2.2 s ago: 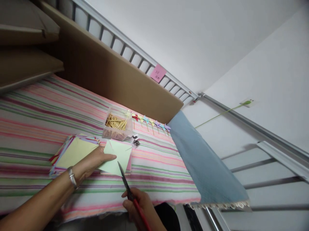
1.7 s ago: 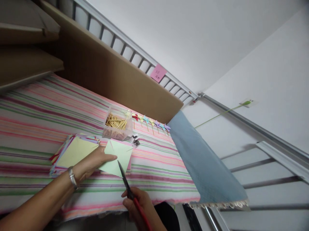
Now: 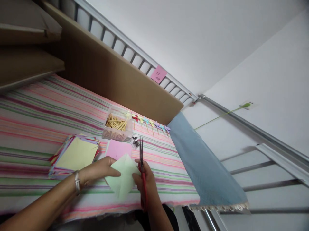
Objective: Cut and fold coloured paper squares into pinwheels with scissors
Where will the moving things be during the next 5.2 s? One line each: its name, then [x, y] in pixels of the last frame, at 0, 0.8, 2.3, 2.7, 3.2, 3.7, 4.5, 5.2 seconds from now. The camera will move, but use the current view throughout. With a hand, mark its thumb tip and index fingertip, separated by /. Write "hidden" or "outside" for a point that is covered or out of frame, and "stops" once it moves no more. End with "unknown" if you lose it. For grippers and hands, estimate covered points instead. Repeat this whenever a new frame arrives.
light green paper square: [123, 175] [117, 155] [114, 159] [114, 160] [110, 152] [110, 146] [116, 148] [120, 153]
red-handled scissors: [142, 170] [137, 178] [126, 196] [126, 197] [128, 199] [138, 168] [142, 169] [142, 169]
left hand: [122, 174]/[124, 173] [119, 154]/[121, 147] [115, 159]/[121, 151] [115, 159]/[120, 151] [112, 152]/[114, 147] [112, 146]/[113, 143] [117, 148]/[119, 149] [120, 154]/[119, 155]
right hand: [135, 175]/[135, 162] [127, 181]/[130, 167] [119, 204]/[118, 198] [118, 204]/[118, 200] [130, 212]/[123, 200] [141, 176]/[139, 164] [126, 154]/[126, 155] [130, 153]/[129, 150]

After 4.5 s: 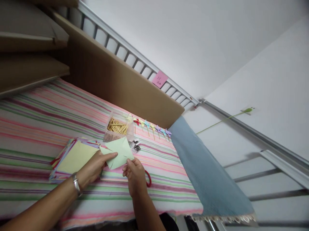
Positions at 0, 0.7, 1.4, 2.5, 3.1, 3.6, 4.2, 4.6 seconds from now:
light green paper square: [118, 153] [122, 158] [134, 150] [117, 150] [117, 155] [118, 150] [116, 152] [118, 155]
left hand: [119, 153]/[121, 154] [122, 158]/[121, 159] [117, 154]/[118, 154] [120, 155]/[119, 154] [117, 157]/[119, 152] [117, 149]/[122, 145] [117, 153]/[117, 150] [118, 157]/[118, 153]
right hand: [128, 159]/[128, 160] [132, 157]/[131, 155] [140, 161]/[135, 157] [112, 179]/[106, 175] [131, 172]/[127, 161] [124, 165]/[120, 163] [117, 165]/[115, 166] [121, 160]/[120, 162]

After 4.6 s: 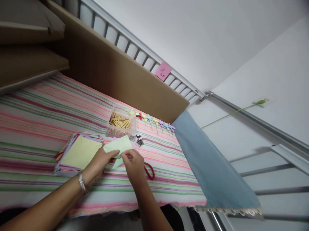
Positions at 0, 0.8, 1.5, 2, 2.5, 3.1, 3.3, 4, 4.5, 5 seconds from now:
light green paper square: [120, 150] [120, 150] [120, 153] stops
left hand: [120, 151]/[120, 147] [122, 151]/[123, 149] [120, 154]/[121, 147] [123, 157]/[125, 152] [124, 154]/[122, 157] [123, 153]/[121, 157] stops
right hand: [124, 154]/[122, 156] [125, 153]/[124, 156] [130, 153]/[133, 146] [124, 158]/[130, 142] [125, 156]/[132, 146] [130, 170]/[135, 156] [131, 174]/[126, 165] [129, 174]/[124, 168] [126, 175]/[123, 172] [127, 175]/[123, 171]

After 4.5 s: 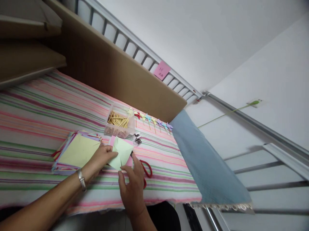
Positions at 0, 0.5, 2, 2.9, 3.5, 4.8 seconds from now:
light green paper square: [120, 153] [120, 153] [124, 157] [124, 166] [125, 158] [122, 153]
left hand: [120, 152]/[117, 156] [119, 152]/[117, 155] [122, 159]/[118, 162] [122, 167]/[117, 168] [123, 156]/[123, 147] [124, 153]/[121, 156]
right hand: [124, 173]/[122, 170] [125, 173]/[121, 169] [127, 161]/[125, 161] [123, 168]/[125, 148] [128, 157]/[131, 144] [125, 151]/[131, 140]

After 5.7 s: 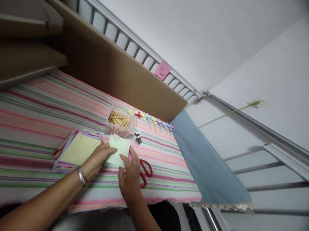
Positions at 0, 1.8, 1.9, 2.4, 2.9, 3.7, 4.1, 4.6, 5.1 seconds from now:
light green paper square: [119, 150] [122, 156] [122, 156] [123, 159] [123, 166] [123, 167] [129, 158] [124, 157] [121, 153]
left hand: [120, 149]/[120, 149] [121, 159]/[117, 160] [121, 159]/[117, 161] [120, 162]/[118, 163] [120, 167]/[121, 169] [120, 167]/[120, 168] [125, 151]/[125, 149] [125, 154]/[126, 154] [122, 152]/[122, 152]
right hand: [125, 169]/[121, 157] [125, 161]/[124, 160] [125, 161]/[124, 161] [125, 163]/[131, 143] [125, 167]/[130, 144] [125, 168]/[127, 147] [132, 155]/[137, 143] [126, 155]/[133, 143] [131, 166]/[132, 154]

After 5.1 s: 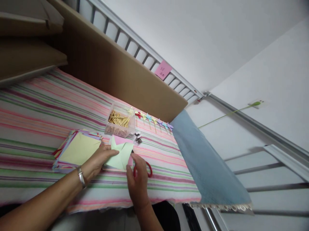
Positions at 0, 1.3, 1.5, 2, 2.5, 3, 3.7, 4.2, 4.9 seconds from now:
light green paper square: [120, 153] [122, 159] [122, 159] [122, 159] [123, 165] [123, 167] [124, 161] [123, 161] [119, 157]
left hand: [121, 152]/[122, 152] [123, 161]/[120, 163] [123, 161]/[120, 163] [122, 160]/[118, 162] [120, 166]/[118, 168] [121, 168]/[121, 168] [128, 159]/[129, 157] [125, 160]/[127, 158] [122, 154]/[119, 156]
right hand: [131, 167]/[132, 155] [127, 163]/[124, 164] [127, 164]/[125, 164] [126, 163]/[125, 162] [127, 168]/[127, 149] [127, 170]/[126, 151] [127, 160]/[131, 148] [125, 160]/[131, 148] [128, 171]/[124, 170]

